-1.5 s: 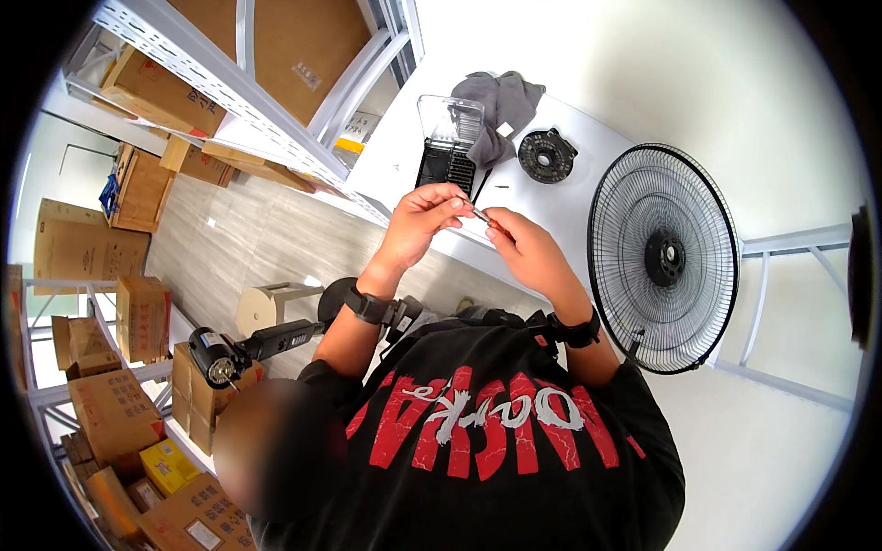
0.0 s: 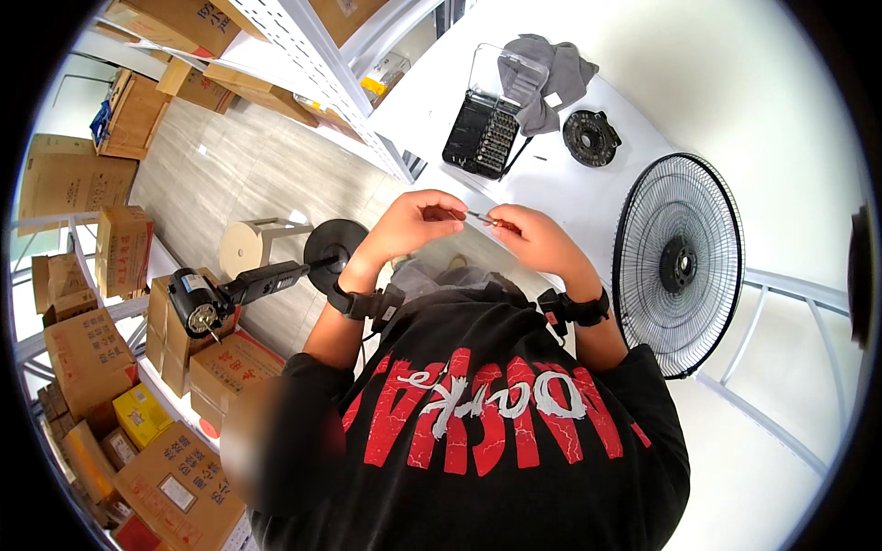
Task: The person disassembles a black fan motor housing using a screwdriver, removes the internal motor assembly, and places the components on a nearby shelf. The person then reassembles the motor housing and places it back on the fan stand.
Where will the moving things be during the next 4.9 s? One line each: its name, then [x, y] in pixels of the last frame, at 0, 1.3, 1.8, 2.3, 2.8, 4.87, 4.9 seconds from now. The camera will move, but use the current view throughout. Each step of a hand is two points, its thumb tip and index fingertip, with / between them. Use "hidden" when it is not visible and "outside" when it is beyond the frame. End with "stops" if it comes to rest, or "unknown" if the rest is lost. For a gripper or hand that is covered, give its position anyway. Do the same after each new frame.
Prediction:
red and black screwdriver: [496, 222] [563, 186] [572, 190] [563, 186] [562, 206] stops
left hand: [456, 225]/[462, 211] [316, 273]/[323, 285] [397, 320]/[400, 314] [387, 329]/[390, 331] [334, 333]/[334, 326] [191, 292]/[200, 280] [190, 291]/[198, 279]
right hand: [497, 231]/[494, 219] [564, 197]/[568, 182] [571, 206]/[574, 183] [561, 198]/[564, 181] [541, 191]/[543, 176] [188, 272]/[208, 259] [188, 271]/[206, 257]

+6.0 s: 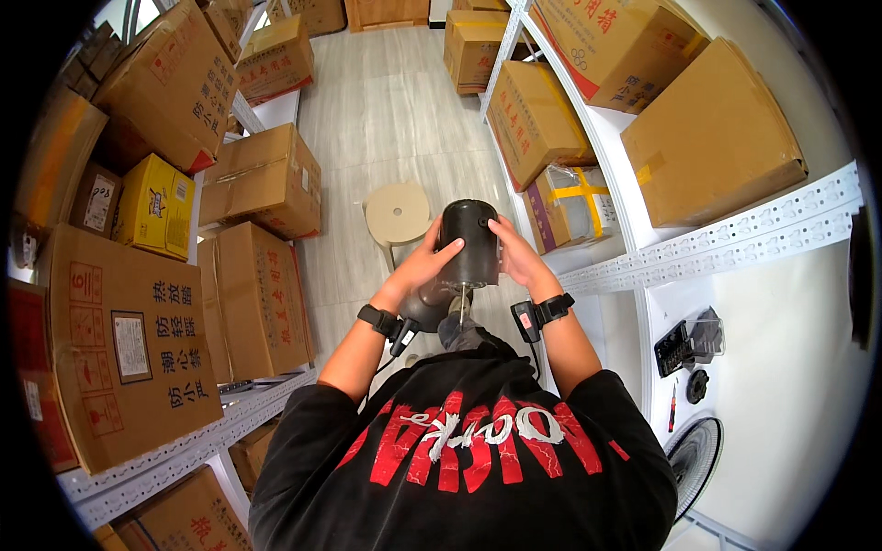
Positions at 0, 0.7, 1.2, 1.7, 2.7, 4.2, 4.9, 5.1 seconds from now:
black fan motor housing: [469, 242] [468, 245] [467, 249] [475, 235] [555, 282] [650, 461] [710, 407] [723, 391]
left hand: [462, 241]/[446, 216] [477, 233]/[451, 221] [485, 230]/[465, 224] [476, 226]/[453, 206] [371, 300]/[368, 288] [637, 467]/[647, 446] [619, 380]/[620, 377] [570, 351]/[568, 354]
right hand: [491, 220]/[487, 214] [492, 224]/[490, 208] [491, 231]/[496, 218] [501, 216]/[502, 211] [592, 273]/[571, 266] [645, 501]/[656, 482] [709, 431]/[715, 424] [722, 410]/[722, 407]

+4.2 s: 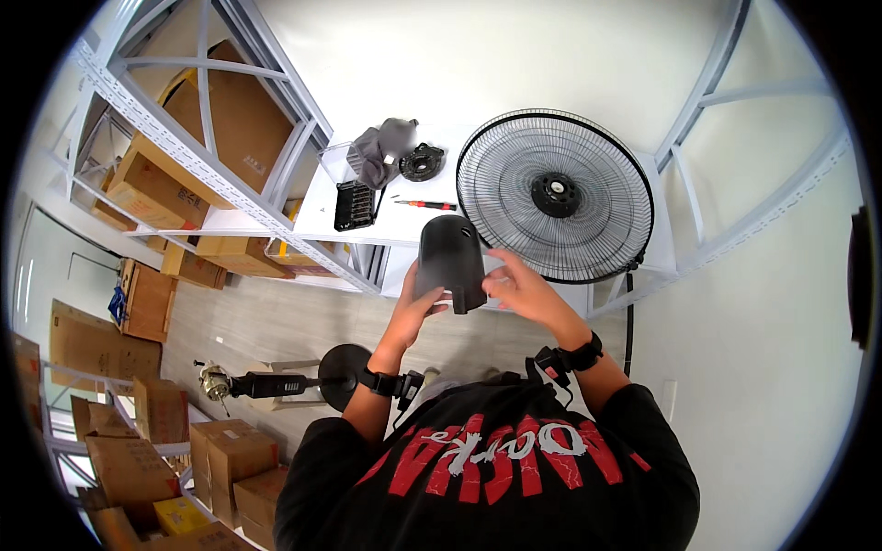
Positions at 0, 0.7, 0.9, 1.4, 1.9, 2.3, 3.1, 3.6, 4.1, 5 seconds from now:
black fan motor housing: [451, 260] [434, 152] [449, 120] [450, 127] [458, 128] [430, 130] stops
left hand: [435, 288]/[427, 263] [340, 288]/[343, 284] [323, 321]/[327, 323] [315, 363]/[318, 368] [316, 364]/[320, 373] [306, 394]/[315, 397] [319, 498]/[332, 501] [390, 510]/[395, 511] [367, 508]/[377, 508] [296, 471]/[309, 468]
right hand: [482, 285]/[492, 251] [461, 154]/[462, 140] [467, 123]/[471, 120] [471, 111]/[472, 111] [481, 111]/[476, 106] [415, 132]/[417, 137] [305, 340]/[317, 343] [343, 364]/[355, 358] [345, 351]/[360, 352] [366, 323]/[387, 332]

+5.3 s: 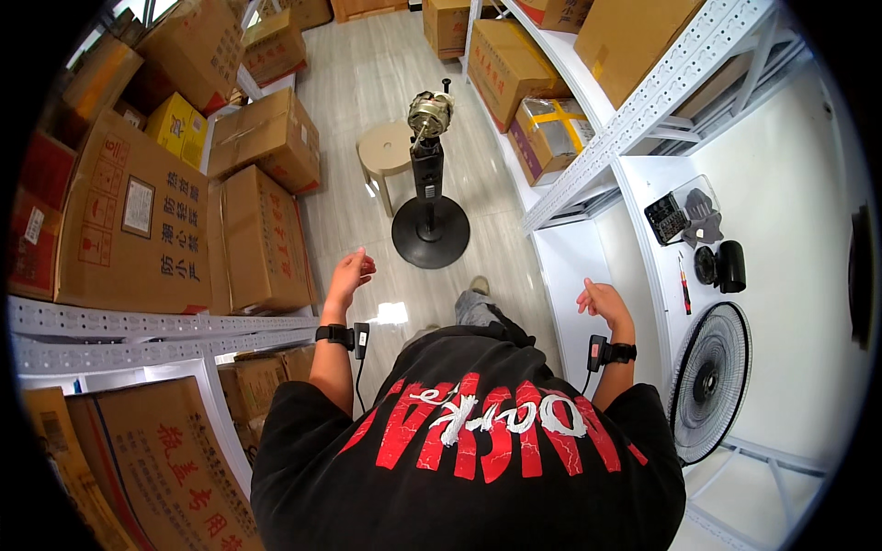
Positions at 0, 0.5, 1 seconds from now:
left hand: [361, 248]/[370, 262] [358, 260]/[364, 271] [350, 260]/[352, 274]
right hand: [585, 279]/[580, 301] [581, 274]/[576, 295] [600, 269]/[593, 274]

